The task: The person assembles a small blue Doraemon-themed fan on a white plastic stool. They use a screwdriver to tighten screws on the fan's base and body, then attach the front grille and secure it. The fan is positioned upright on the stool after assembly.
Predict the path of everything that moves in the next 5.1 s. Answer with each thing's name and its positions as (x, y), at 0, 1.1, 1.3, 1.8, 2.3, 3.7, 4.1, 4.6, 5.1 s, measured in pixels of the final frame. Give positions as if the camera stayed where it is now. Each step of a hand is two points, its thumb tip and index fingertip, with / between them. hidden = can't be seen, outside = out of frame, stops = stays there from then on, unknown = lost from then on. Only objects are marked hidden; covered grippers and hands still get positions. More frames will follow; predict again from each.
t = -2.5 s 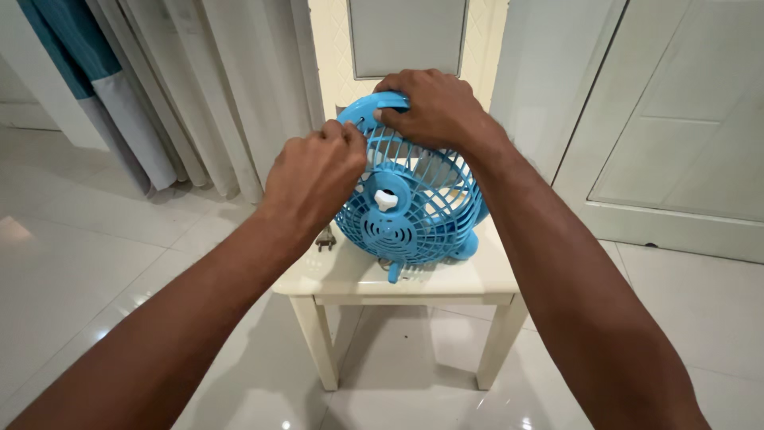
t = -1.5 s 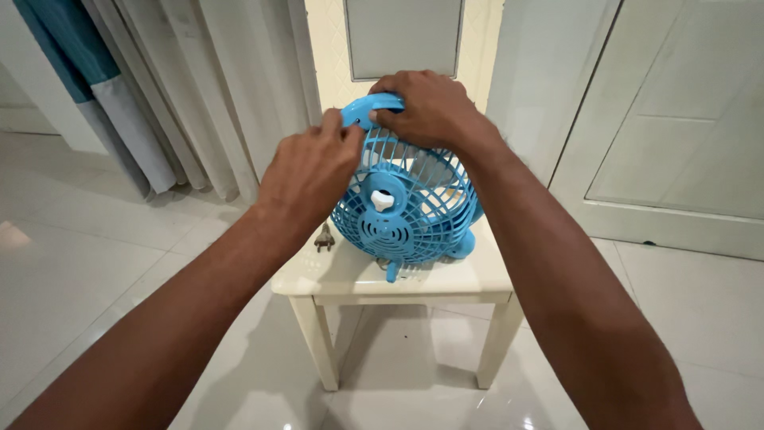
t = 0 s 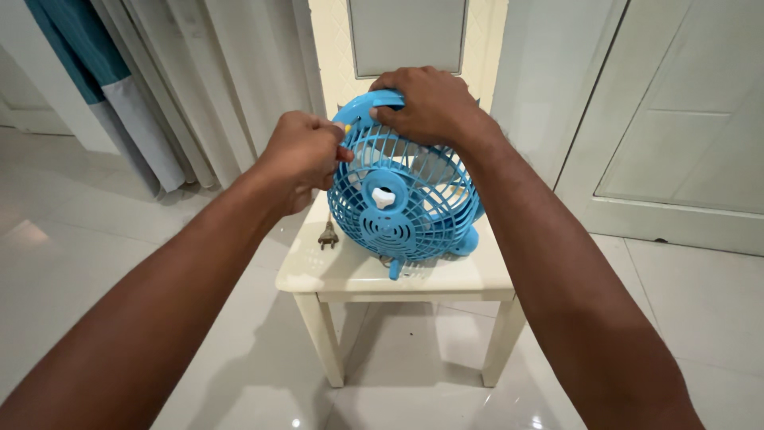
blue Doraemon fan: (402, 182) (409, 178) (407, 179) (418, 171) stops
yellow-handled screwdriver: (346, 129) (355, 123) (358, 133) (366, 161) (377, 196) (472, 290) (510, 242) (497, 248) (482, 364)
small dark screw: hidden (518, 231) (518, 231) (518, 231) (518, 231) (530, 222) (535, 222) (543, 225) (509, 323)
left hand: (344, 128)/(350, 140) (347, 138)/(345, 142) (341, 150)/(341, 137) (347, 162)/(351, 133) (377, 221)/(369, 190) (471, 301)/(469, 283) (510, 249)/(509, 239) (499, 255)/(500, 246) (477, 384)/(490, 346)
right hand: (374, 115)/(377, 90) (379, 114)/(383, 88) (375, 113)/(377, 87) (411, 106)/(426, 80) (526, 222)/(531, 217) (530, 222)/(526, 217) (535, 223)/(531, 220) (546, 224)/(546, 218) (519, 320)/(518, 314)

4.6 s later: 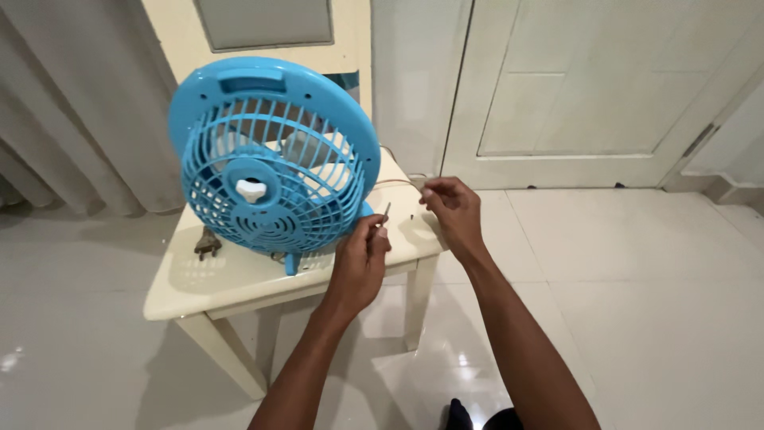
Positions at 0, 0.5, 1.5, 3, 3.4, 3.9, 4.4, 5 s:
blue Doraemon fan: (275, 159) (275, 159) (275, 159) (277, 162) (309, 153) (312, 158) (311, 151) (310, 149)
yellow-handled screwdriver: (381, 223) (371, 349) (313, 378) hidden (164, 238) (172, 236) (174, 219) (181, 199)
small dark screw: (424, 193) (397, 298) (342, 339) hidden hidden hidden hidden hidden
left hand: (382, 231)/(384, 220) (367, 371)/(378, 328) (309, 401)/(320, 349) (139, 239)/(141, 190) (150, 193)/(169, 160) (159, 182)/(180, 159) (165, 181)/(181, 157) (169, 166)/(186, 167)
right hand: (426, 192)/(426, 186) (406, 294)/(404, 288) (350, 334)/(354, 326) (165, 82)/(175, 62) (172, 119)/(193, 80) (176, 128)/(195, 93) stops

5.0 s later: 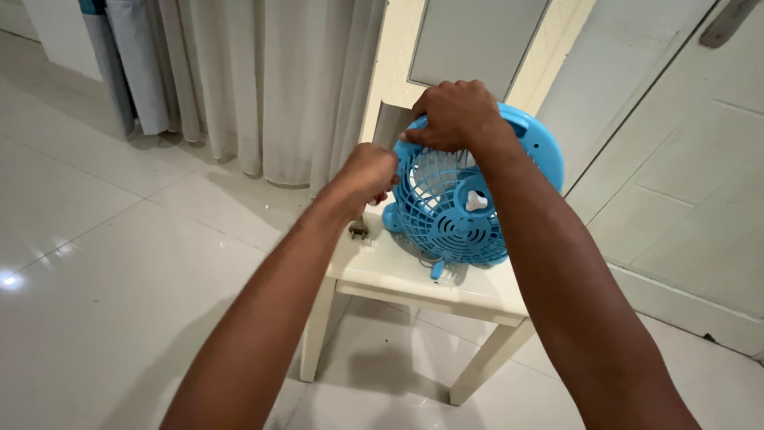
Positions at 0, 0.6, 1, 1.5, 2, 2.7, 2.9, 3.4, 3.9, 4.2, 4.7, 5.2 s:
yellow-handled screwdriver: (383, 191) (389, 169) hidden hidden hidden hidden hidden hidden hidden hidden hidden hidden
left hand: (391, 165)/(395, 170) (393, 176)/(391, 181) (390, 165)/(383, 177) (393, 184)/(378, 175) (387, 190)/(379, 172) (396, 181)/(396, 146) (393, 178)/(380, 154) (391, 175)/(377, 153) (388, 171)/(380, 176) (386, 187)/(387, 177) (378, 192)/(381, 177) (382, 191)/(381, 182)

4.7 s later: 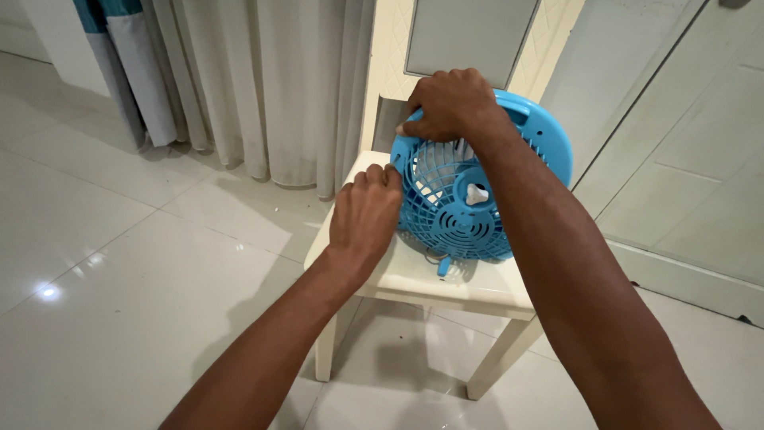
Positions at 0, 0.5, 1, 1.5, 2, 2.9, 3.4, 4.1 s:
left hand: (381, 189)/(383, 174) (385, 187)/(384, 179) (384, 171)/(390, 177) (386, 167)/(389, 173) (386, 188)/(386, 178) (383, 191)/(385, 180) (386, 167)/(390, 169) (382, 173)/(388, 172)

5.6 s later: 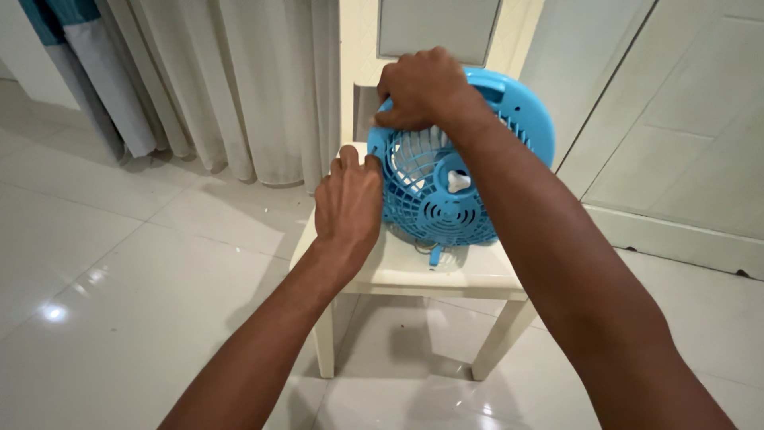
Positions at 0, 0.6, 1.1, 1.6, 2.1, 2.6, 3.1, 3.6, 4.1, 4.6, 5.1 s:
blue Doraemon fan: (458, 164) (464, 156) (452, 152) (450, 158) (452, 156) (452, 156) (452, 156) (459, 153) (430, 153) (414, 151) (419, 157)
yellow-handled screwdriver: hidden (367, 161) (364, 195) (359, 201) (362, 199) (347, 221) (378, 205) (467, 156) (399, 127) (382, 106) (432, 76)
white dome-shaped plastic foot: hidden hidden hidden hidden hidden hidden (510, 181) (505, 208) (492, 234) (450, 252) (446, 257)
left hand: (362, 182)/(365, 171) (364, 177)/(361, 167) (384, 206)/(361, 184) (383, 208)/(360, 187) (398, 214)/(354, 189) (378, 220)/(350, 219) (421, 198)/(372, 183) (525, 181)/(457, 142) (460, 138)/(400, 125) (432, 116)/(380, 109) (463, 119)/(432, 71)
right hand: (381, 125)/(392, 103) (460, 83)/(469, 61) (517, 178)/(540, 137) (498, 203)/(528, 166) (541, 205)/(540, 192) (469, 193)/(469, 170) (503, 170)/(502, 158) (508, 200)/(496, 197) (484, 239)/(488, 213) (435, 264)/(454, 235) (433, 275)/(449, 238)

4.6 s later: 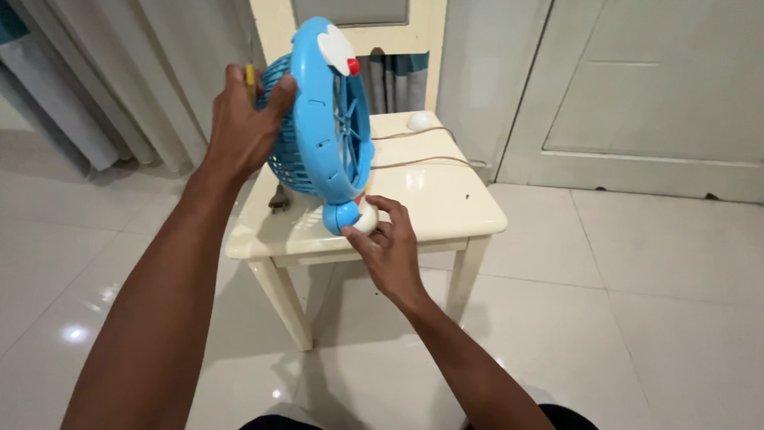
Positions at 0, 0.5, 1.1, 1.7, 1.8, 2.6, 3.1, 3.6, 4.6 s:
yellow-handled screwdriver: (251, 78) (288, 38) (242, 53) (249, 48) (246, 48) (255, 48) (256, 30) stops
white dome-shaped plastic foot: (365, 216) (365, 221) (413, 182) (400, 157) (399, 157) (397, 160) (414, 150) (412, 156) (405, 157)
left hand: (294, 80)/(263, 81) (336, 78)/(286, 33) (295, 90)/(271, 55) (296, 87)/(259, 67) (294, 88)/(257, 70) (307, 66)/(280, 61) (303, 69)/(267, 55) (304, 69)/(268, 55) (303, 70)/(279, 49)
right hand: (348, 229)/(371, 198) (351, 240)/(370, 202) (400, 200)/(413, 159) (395, 178)/(396, 141) (396, 175)/(396, 139) (394, 178)/(403, 148) (408, 162)/(416, 131) (410, 174)/(410, 142) (408, 173)/(408, 140)

